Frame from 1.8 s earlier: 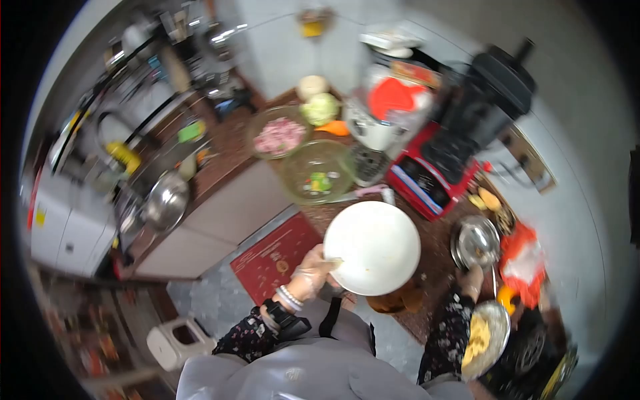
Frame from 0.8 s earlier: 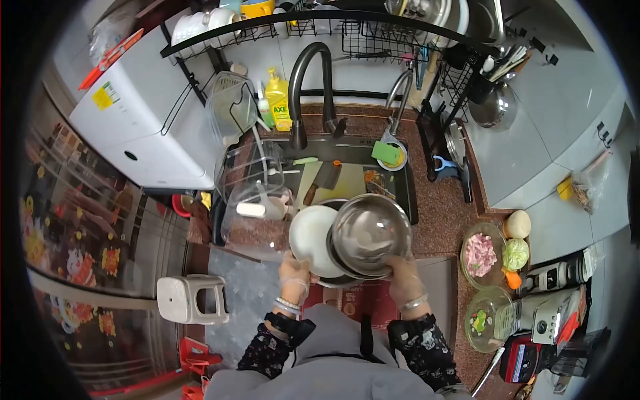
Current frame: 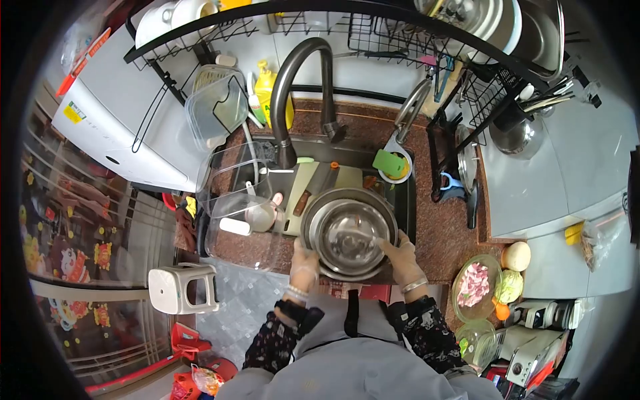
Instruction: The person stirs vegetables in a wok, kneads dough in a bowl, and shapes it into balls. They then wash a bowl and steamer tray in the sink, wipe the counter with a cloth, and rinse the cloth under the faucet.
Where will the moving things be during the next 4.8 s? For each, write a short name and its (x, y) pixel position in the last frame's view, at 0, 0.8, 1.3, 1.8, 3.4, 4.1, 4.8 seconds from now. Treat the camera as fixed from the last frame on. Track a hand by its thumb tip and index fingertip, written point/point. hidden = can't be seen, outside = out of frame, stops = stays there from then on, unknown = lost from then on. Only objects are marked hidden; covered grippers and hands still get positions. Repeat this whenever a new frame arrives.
small steel bowl: (352, 238) (352, 176) (352, 176) (352, 176) (271, 208) (299, 202) (275, 179)
large steel basin: (349, 228) (351, 184) stops
clear square steamer frame: (236, 180) (236, 180) (244, 191) (295, 216) hidden (438, 224) (438, 224)
clear steamer lid with white handle: (238, 232) (238, 232) (238, 232) (235, 225) hidden (268, 168) (268, 168)
left hand: (317, 251)/(312, 239) (326, 235)/(325, 229) (212, 259)/(211, 260) (232, 248)/(224, 246) (271, 224)/(254, 216) (293, 225)/(295, 215) (266, 200)/(255, 166)
right hand: (381, 241)/(393, 232) (356, 211)/(356, 211) (264, 182)/(272, 192) (332, 225)/(332, 227) (336, 125)/(335, 119) (371, 183)/(370, 183) (367, 217)/(365, 216)

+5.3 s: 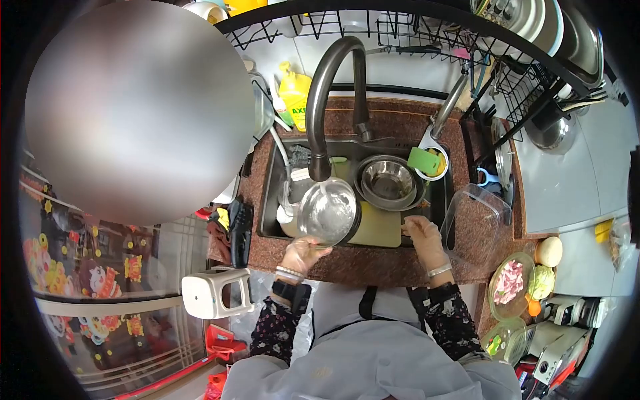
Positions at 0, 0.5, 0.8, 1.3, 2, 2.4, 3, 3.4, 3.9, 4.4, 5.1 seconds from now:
small steel bowl: (328, 212) (328, 199) (307, 188) (300, 196) (322, 202) (323, 205) (314, 210) stops
left hand: (315, 236)/(314, 229) (317, 222)/(318, 215) (299, 206)/(275, 183) (291, 210)/(276, 195) (303, 222)/(308, 216) (298, 220)/(306, 219) (299, 229)/(299, 221) (297, 231)/(296, 219) (297, 232)/(295, 217) (305, 236)/(301, 226) (303, 229)/(301, 220)
right hand: (408, 224)/(406, 222) (418, 230)/(415, 227) (406, 229)/(405, 228) (399, 229)/(399, 224) (402, 232)/(403, 229) (399, 227)/(399, 225) (405, 219)/(390, 220) (398, 218)/(393, 215) (387, 221)/(389, 211) stops

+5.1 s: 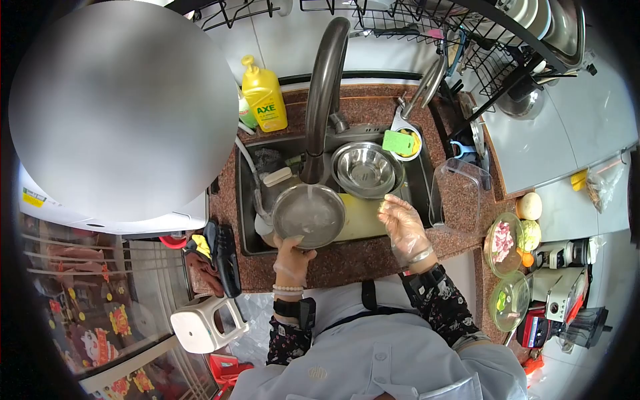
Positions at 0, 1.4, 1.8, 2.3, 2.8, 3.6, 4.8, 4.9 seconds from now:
small steel bowl: (308, 216) (311, 216) (312, 216) (308, 219) (258, 297) outside outside outside
left hand: (298, 239)/(291, 229) (306, 241)/(288, 225) (308, 244)/(307, 227) (311, 259)/(312, 244) (283, 320)/(268, 314) outside outside outside
right hand: (387, 207)/(388, 198) (402, 197)/(398, 194) (373, 149)/(370, 145) (349, 102)/(349, 115) (256, 222)/(259, 224) outside outside outside

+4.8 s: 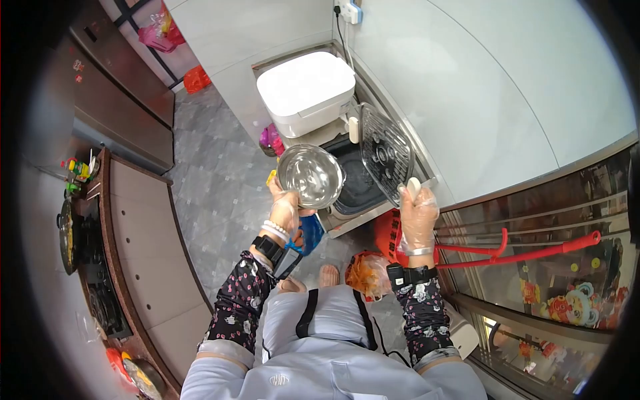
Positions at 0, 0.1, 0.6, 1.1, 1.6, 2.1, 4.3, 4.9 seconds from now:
small steel bowl: (310, 176) (313, 172) (310, 156) (317, 142) (384, 138) (313, 141) outside outside
perforated steel steamer tray: (385, 154) (386, 154) (393, 154) (398, 157) (411, 178) (372, 178) hidden hidden
left hand: (300, 199)/(282, 175) (303, 192)/(283, 169) (306, 172)/(280, 148) (308, 159)/(290, 126) (347, 154)/(364, 127) (304, 169)/(299, 169) outside outside
right hand: (404, 189)/(411, 190) (403, 189)/(411, 191) (409, 188)/(414, 188) (411, 191)/(417, 196) (416, 202)/(419, 206) (396, 205)/(389, 210) (360, 381)/(363, 376) outside

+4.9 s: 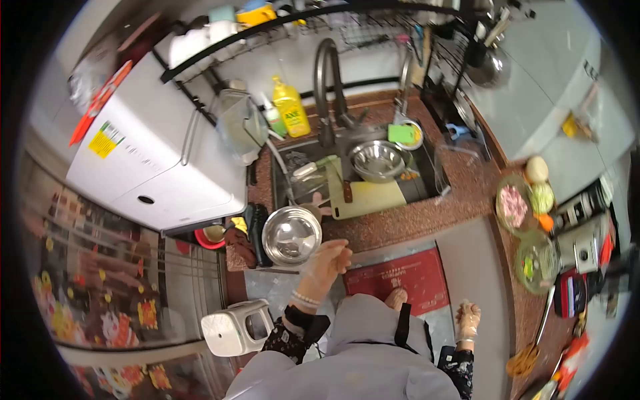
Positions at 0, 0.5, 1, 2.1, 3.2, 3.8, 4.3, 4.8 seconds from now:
clear square steamer frame: (462, 172) (462, 172) (462, 172) (522, 352) outside hidden hidden hidden
perforated steel steamer tray: (240, 122) (240, 122) (240, 122) (240, 122) (240, 122) (240, 122) (263, 112) (258, 103)
left hand: (335, 249)/(343, 245) (300, 221)/(299, 217) (287, 169)/(290, 169) (466, 309)/(466, 306) outside unknown
right hand: (465, 300)/(463, 306) (463, 270)/(463, 277) (459, 206)/(451, 213) (490, 384)/(488, 381) outside unknown

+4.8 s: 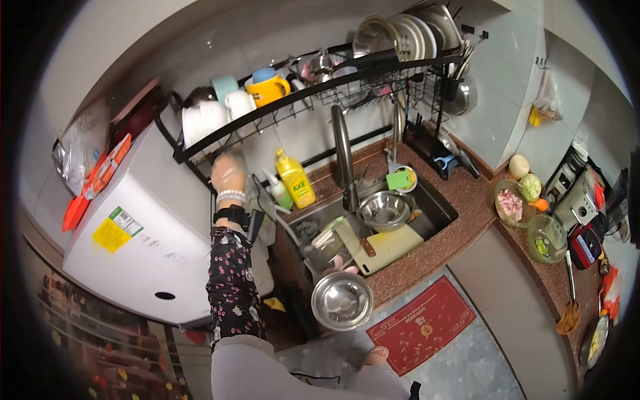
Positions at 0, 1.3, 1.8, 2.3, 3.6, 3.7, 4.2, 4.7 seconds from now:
clear steamer lid with white handle: (324, 238) (324, 238) (324, 238) (324, 238) (324, 238) (324, 238) (381, 173) (414, 153)
left hand: (234, 158)/(232, 163) outside/(507, 384) unknown
right hand: (487, 399)/outside outside unknown

